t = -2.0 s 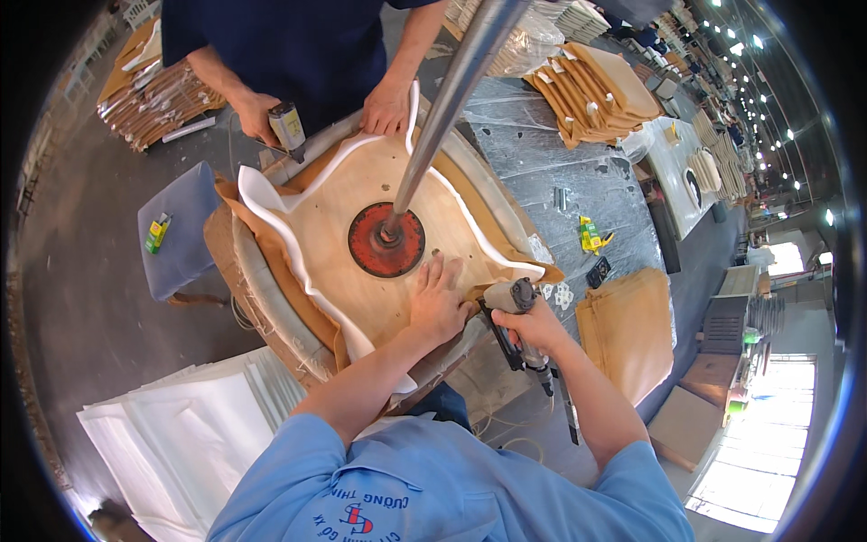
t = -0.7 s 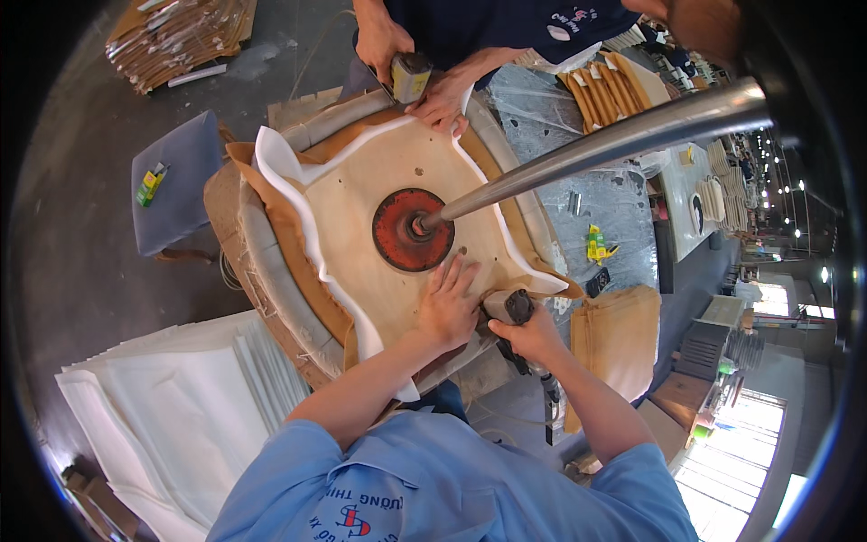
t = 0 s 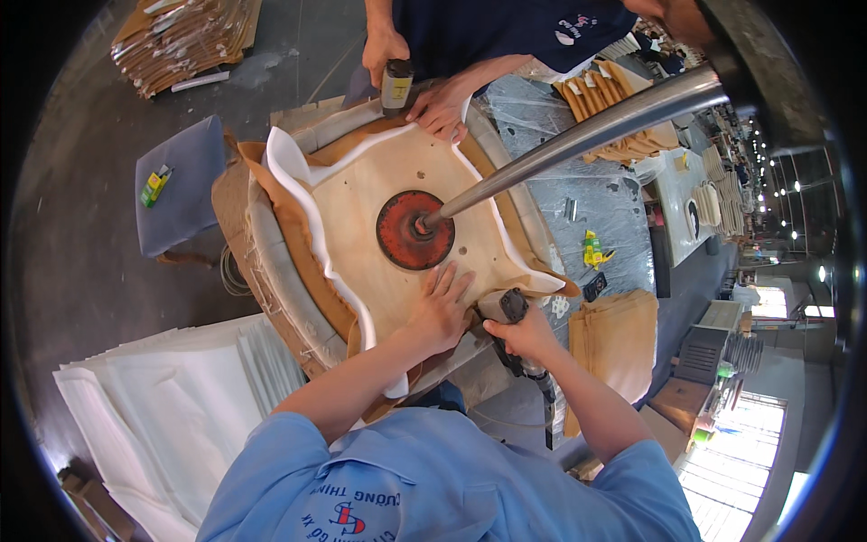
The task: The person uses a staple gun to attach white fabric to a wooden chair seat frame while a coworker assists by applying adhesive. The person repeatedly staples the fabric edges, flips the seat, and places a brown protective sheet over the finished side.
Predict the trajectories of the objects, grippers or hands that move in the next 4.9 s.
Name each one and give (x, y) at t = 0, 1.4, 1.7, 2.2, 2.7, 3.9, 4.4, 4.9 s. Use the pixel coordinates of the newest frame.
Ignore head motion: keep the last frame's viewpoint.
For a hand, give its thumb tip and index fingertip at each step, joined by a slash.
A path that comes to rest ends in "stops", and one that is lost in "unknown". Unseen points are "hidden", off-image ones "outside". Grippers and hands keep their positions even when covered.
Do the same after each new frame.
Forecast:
grey pneumatic staple gun: (509, 322) (496, 336) (493, 343) (486, 340) (486, 344) (474, 351) (471, 352) (468, 376)
left hand: (463, 320)/(457, 311) (449, 320)/(453, 306) (448, 322)/(448, 308) (451, 321)/(452, 314) (453, 320)/(455, 314) (453, 322)/(455, 320) (439, 330)/(438, 322) (385, 333)/(391, 326)
right hand: (485, 324)/(494, 313) (472, 336)/(482, 335) (472, 349)/(477, 346) (464, 345)/(473, 345) (466, 352)/(475, 352) (454, 357)/(465, 355) (447, 359)/(461, 354) (443, 381)/(466, 347)

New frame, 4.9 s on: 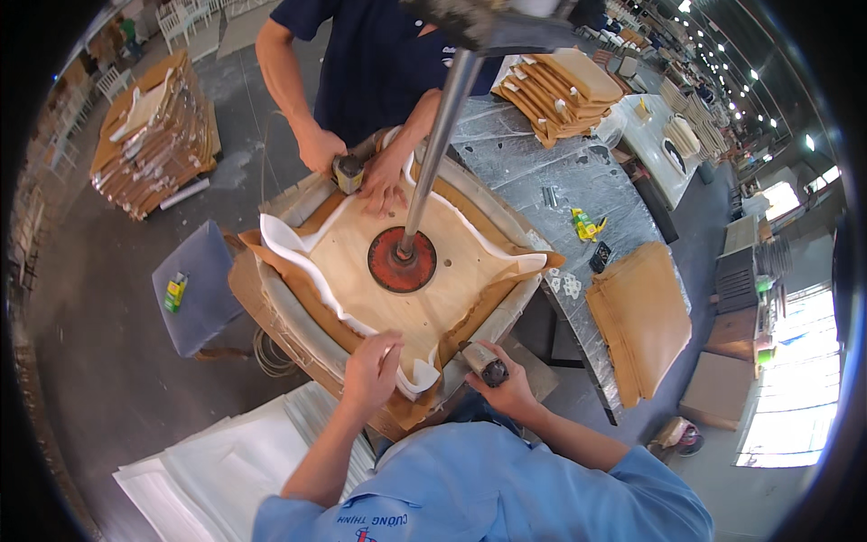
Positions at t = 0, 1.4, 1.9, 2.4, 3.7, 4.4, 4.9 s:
grey pneumatic staple gun: (486, 366) (558, 267) (563, 273) (569, 270) stops
left hand: (399, 348)/(403, 341) (461, 345)/(451, 333) (463, 344)/(457, 329) (459, 339)/(455, 327) (508, 345)/(508, 330) (507, 353)/(501, 323) (510, 355)/(501, 322)
right hand: (466, 378)/(477, 343) (556, 259)/(557, 262) (560, 264)/(563, 267) (489, 227)/(492, 211) (595, 342)/(595, 344) (611, 298)/(609, 298) (613, 290)/(608, 285)

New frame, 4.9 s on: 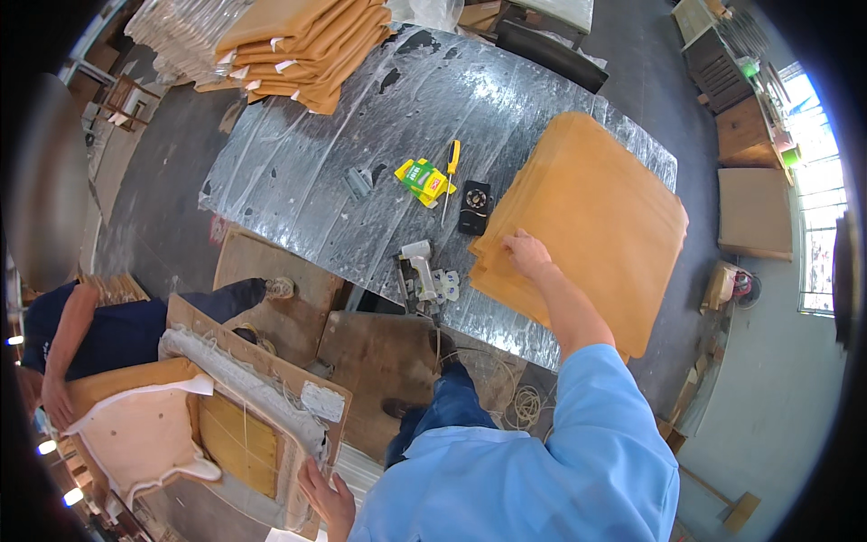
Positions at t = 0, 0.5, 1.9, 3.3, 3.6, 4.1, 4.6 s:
tan leather sheet: (589, 230) (585, 227) (634, 271) (449, 86) (668, 43) (698, 291) (598, 421)
left hand: (335, 477)/(308, 457) (334, 470)/(306, 452) (325, 436)/(285, 412) (342, 453)/(301, 436) (338, 462)/(299, 446) (323, 454)/(284, 443) (329, 475)/(296, 463)
right hand: (512, 252)/(502, 246) (510, 255)/(503, 247) (729, 290)/(732, 292) (553, 22)/(545, 22) unknown

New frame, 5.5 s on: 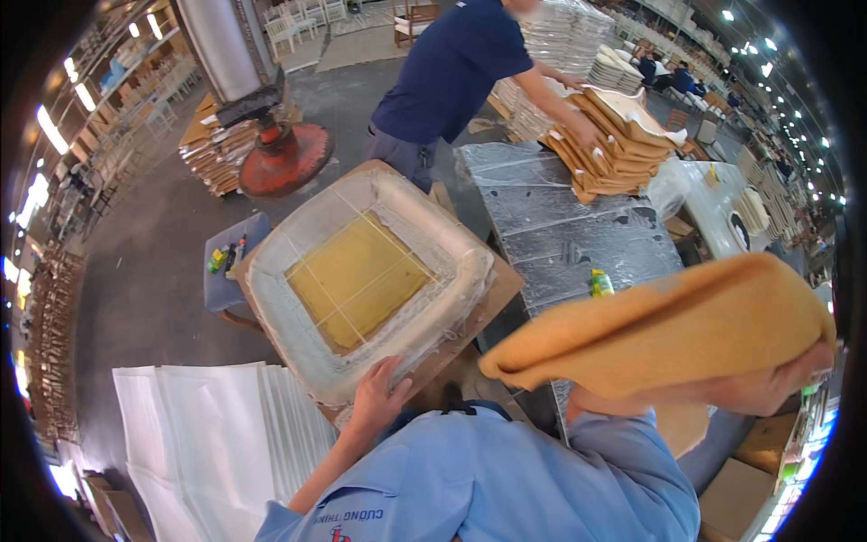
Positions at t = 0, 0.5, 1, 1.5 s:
tan leather sheet: (664, 329) (614, 234) (480, 226) (373, 229)
left hand: (408, 385)/(397, 357) (460, 334)/(456, 323) (332, 234)/(330, 233) (261, 183)/(262, 176)

